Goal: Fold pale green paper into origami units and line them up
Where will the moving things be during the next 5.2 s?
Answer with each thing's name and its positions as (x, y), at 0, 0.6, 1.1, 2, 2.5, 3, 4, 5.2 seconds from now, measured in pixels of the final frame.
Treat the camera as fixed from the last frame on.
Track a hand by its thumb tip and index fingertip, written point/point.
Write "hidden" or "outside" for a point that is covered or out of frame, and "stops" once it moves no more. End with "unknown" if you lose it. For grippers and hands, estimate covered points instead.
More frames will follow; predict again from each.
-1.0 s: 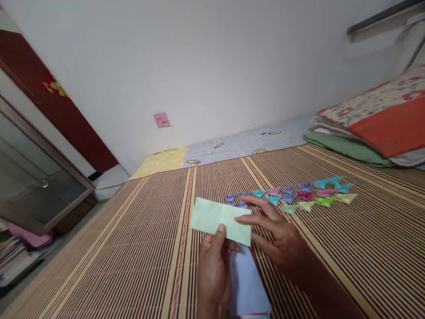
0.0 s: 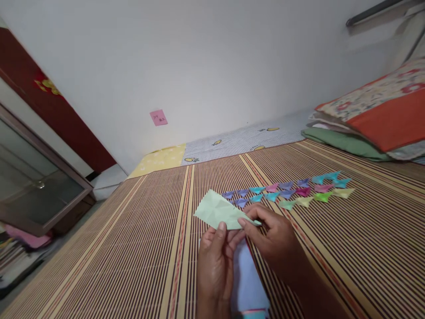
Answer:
pale green origami paper: (221, 212) (215, 211) (233, 210) (232, 211) (233, 214) (233, 213) (225, 214) (233, 215)
left hand: (229, 220)/(228, 220) (221, 222)/(216, 222) (244, 225)/(242, 219) (229, 219)/(238, 235) (236, 222)/(236, 222) (222, 221)/(232, 226) (223, 219)/(222, 219) (236, 223)/(235, 227)
right hand: (242, 218)/(248, 230) (243, 215)/(250, 220) (247, 213)/(248, 220) (240, 219)/(246, 222) (242, 218)/(248, 227) (248, 218)/(250, 225) (240, 220)/(242, 227) (242, 220)/(246, 227)

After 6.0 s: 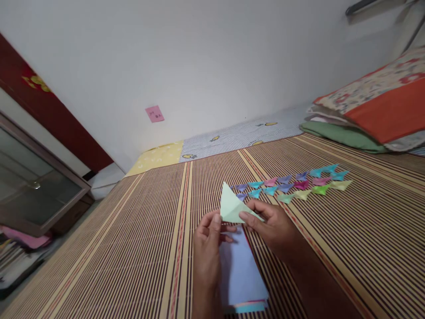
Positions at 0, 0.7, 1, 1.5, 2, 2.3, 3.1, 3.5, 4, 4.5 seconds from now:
left hand: (222, 214)/(226, 216) (232, 218)/(235, 224) (231, 216)/(234, 223) (237, 217)/(240, 228) (235, 215)/(240, 223) (233, 214)/(242, 224) (240, 217)/(241, 218) (243, 219)/(246, 232) (246, 219)/(249, 235) (248, 223)/(251, 234)
right hand: (240, 212)/(244, 223) (246, 207)/(241, 201) (247, 207)/(243, 206) (247, 206)/(246, 206) (245, 209)/(245, 207) (243, 207)/(243, 206) (237, 213)/(244, 215) (236, 213)/(238, 217) (231, 212)/(244, 228) (258, 193)/(254, 206)

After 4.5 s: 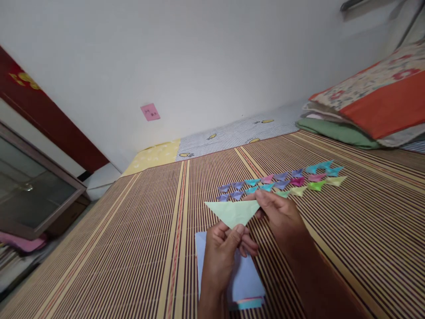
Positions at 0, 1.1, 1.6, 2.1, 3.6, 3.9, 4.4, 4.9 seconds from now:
pale green origami paper: (232, 213) (228, 208) (227, 208) (227, 211) (231, 235) (231, 236) (241, 230) (238, 230)
left hand: (244, 221)/(248, 232) (239, 219)/(241, 228) (242, 222)/(244, 227) (238, 219)/(243, 230) (226, 236)/(243, 237) (230, 233)/(244, 238) (233, 228)/(240, 237) (230, 219)/(223, 204)
right hand: (254, 191)/(250, 204) (234, 208)/(239, 215) (232, 211)/(240, 221) (241, 203)/(250, 214) (238, 228)/(234, 234) (236, 229)/(231, 234) (245, 228)/(253, 241) (241, 213)/(241, 225)

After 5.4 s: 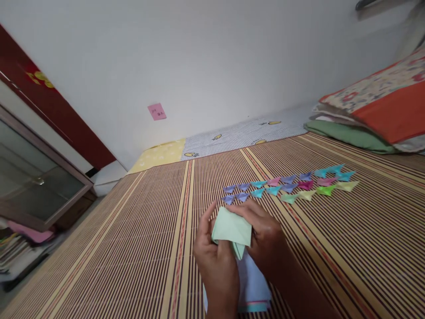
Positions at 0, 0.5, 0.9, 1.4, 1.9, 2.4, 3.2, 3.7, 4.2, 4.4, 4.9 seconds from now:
pale green origami paper: (232, 229) (228, 229) (227, 225) (235, 216) (233, 215) (234, 223) (251, 233) (249, 235) (241, 237) (244, 242) (228, 228)
left hand: (226, 227)/(214, 204) (224, 224)/(225, 215) (225, 224)/(221, 211) (222, 218)/(217, 201) (223, 215)/(223, 211) (228, 216)/(232, 222) (247, 226)/(248, 236) (239, 223)/(234, 218) (225, 224)/(231, 215) (231, 230)/(238, 225) (206, 213)/(223, 215)
right hand: (236, 221)/(224, 208) (248, 214)/(229, 213) (240, 212)/(235, 206) (246, 206)/(244, 200) (245, 207)/(241, 201) (241, 206)/(241, 214) (246, 207)/(247, 219) (241, 207)/(247, 219) (236, 209)/(235, 216) (236, 211)/(232, 208) (239, 226)/(234, 216)

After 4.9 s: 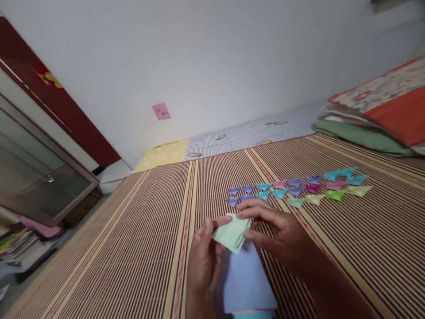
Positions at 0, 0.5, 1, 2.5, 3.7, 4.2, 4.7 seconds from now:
pale green origami paper: (233, 233) (234, 236) (234, 237) (232, 230) (238, 238) (240, 240) (241, 241)
left hand: (211, 217)/(227, 219) (215, 216)/(232, 223) (216, 217)/(231, 224) (232, 226)/(227, 218) (238, 231)/(231, 235) (241, 230)/(234, 239) (243, 231)/(240, 241)
right hand: (244, 231)/(239, 220) (242, 233)/(239, 229) (242, 231)/(238, 236) (244, 227)/(240, 233) (242, 227)/(244, 233) (243, 222)/(245, 229) (243, 221)/(247, 229)

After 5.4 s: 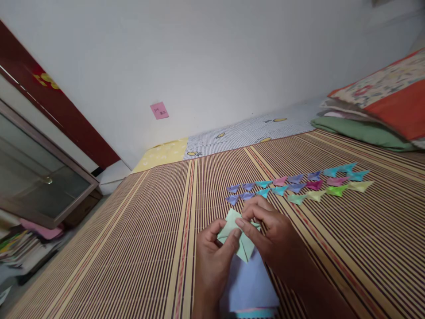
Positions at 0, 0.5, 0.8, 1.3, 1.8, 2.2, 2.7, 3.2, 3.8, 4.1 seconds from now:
pale green origami paper: (242, 237) (242, 236) (242, 237) (243, 238) (244, 238) (245, 239) (245, 240) (249, 232) (239, 235) (234, 234)
left hand: (243, 227)/(239, 236) (243, 227)/(235, 235) (239, 225)/(232, 233) (240, 224)/(228, 226) (242, 224)/(230, 214) (245, 226)/(233, 216) (244, 226)/(227, 203) (239, 225)/(244, 233) (240, 229)/(240, 232) (234, 227)/(234, 228)
right hand: (242, 218)/(245, 230) (241, 217)/(246, 231) (241, 217)/(246, 231) (242, 218)/(248, 231) (242, 218)/(251, 233) (242, 219)/(249, 231) (240, 218)/(239, 229) (247, 211)/(250, 224) (236, 224)/(238, 232) (234, 227)/(244, 238)

